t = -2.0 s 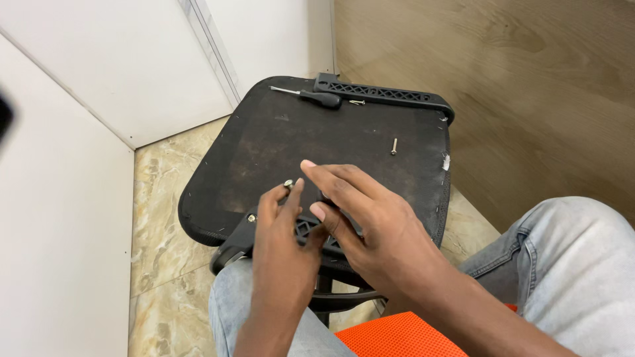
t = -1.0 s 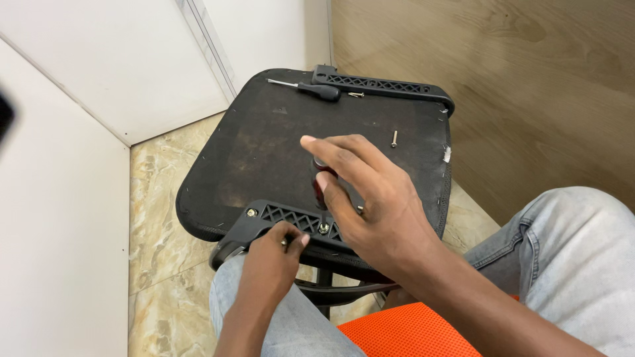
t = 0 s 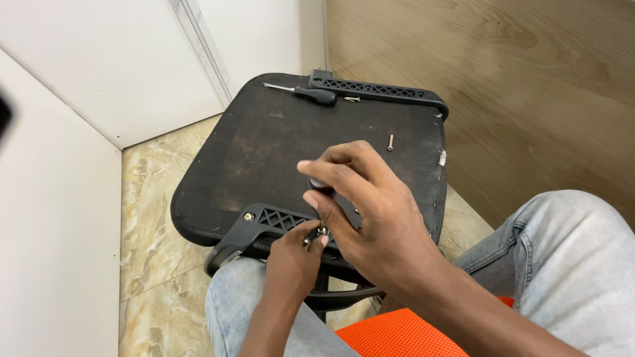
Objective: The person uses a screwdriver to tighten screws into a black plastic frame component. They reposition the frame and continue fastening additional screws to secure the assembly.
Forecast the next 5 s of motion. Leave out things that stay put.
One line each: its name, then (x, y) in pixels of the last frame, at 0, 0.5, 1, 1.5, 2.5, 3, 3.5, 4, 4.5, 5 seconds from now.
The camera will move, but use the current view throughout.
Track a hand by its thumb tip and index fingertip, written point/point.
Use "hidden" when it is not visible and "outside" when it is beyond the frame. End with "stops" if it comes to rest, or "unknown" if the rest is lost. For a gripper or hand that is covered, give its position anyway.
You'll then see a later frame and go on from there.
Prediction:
right hand: (311, 202)/(307, 172) (312, 200)/(304, 166) (304, 204)/(297, 173) (325, 188)/(312, 161) (324, 185)/(314, 153) (309, 198)/(309, 169) (314, 202)/(299, 169) (302, 200)/(298, 166) (313, 193)/(305, 161) (312, 188)/(308, 154)

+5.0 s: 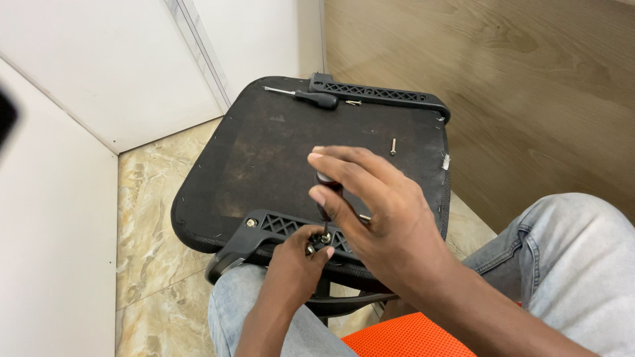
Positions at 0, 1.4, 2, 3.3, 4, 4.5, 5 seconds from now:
right hand: (316, 198)/(313, 163) (316, 199)/(315, 170) (320, 193)/(316, 161) (320, 195)/(309, 169) (324, 199)/(308, 165) (318, 202)/(313, 163) (307, 214)/(299, 182)

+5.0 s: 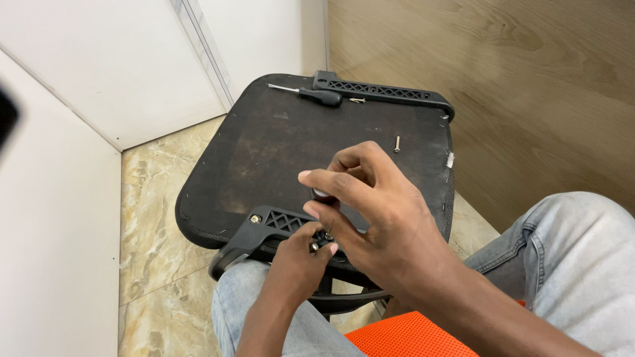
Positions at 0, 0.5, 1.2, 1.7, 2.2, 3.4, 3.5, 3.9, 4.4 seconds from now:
right hand: (310, 211)/(302, 179) (322, 207)/(311, 168) (305, 217)/(302, 185) (304, 223)/(299, 186) (324, 204)/(314, 170) (321, 208)/(313, 174) (303, 223)/(299, 187) (309, 212)/(304, 177) (323, 208)/(312, 172)

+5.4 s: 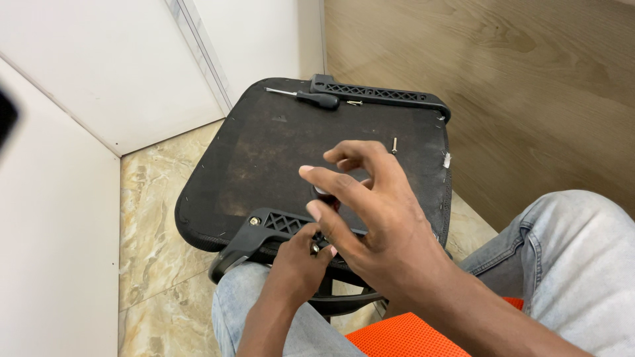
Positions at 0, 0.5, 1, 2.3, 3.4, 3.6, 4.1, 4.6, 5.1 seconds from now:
right hand: (315, 208)/(306, 172) (307, 216)/(298, 176) (312, 210)/(306, 179) (307, 210)/(303, 169) (307, 208)/(298, 176) (325, 202)/(305, 164) (317, 219)/(306, 160) (303, 213)/(295, 167) (311, 208)/(304, 177)

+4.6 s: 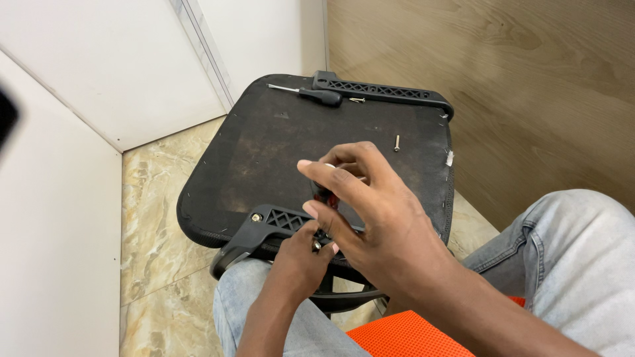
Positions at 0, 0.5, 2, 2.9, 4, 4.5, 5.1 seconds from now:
red and black screwdriver with silver cap: (324, 193) (330, 194) (326, 187) (319, 191) (327, 185) (335, 184) (328, 185)
right hand: (307, 210)/(298, 164) (314, 205)/(308, 175) (324, 199)/(310, 161) (321, 206)/(302, 174) (324, 192)/(314, 163) (323, 195)/(317, 158) (330, 188)/(313, 154)

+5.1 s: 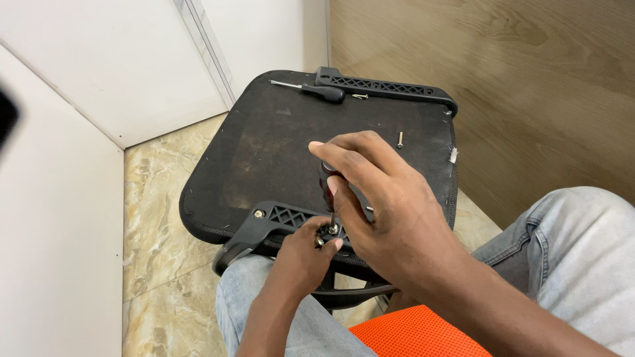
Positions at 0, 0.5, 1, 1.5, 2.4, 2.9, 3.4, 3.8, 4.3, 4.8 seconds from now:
right hand: (331, 187)/(314, 152) (329, 188)/(314, 153) (319, 191)/(307, 155) (324, 192)/(322, 159) (325, 199)/(307, 168) (318, 200)/(316, 165) (328, 188)/(321, 159) (324, 191)/(318, 162) (327, 192)/(318, 156) (321, 194)/(314, 162)

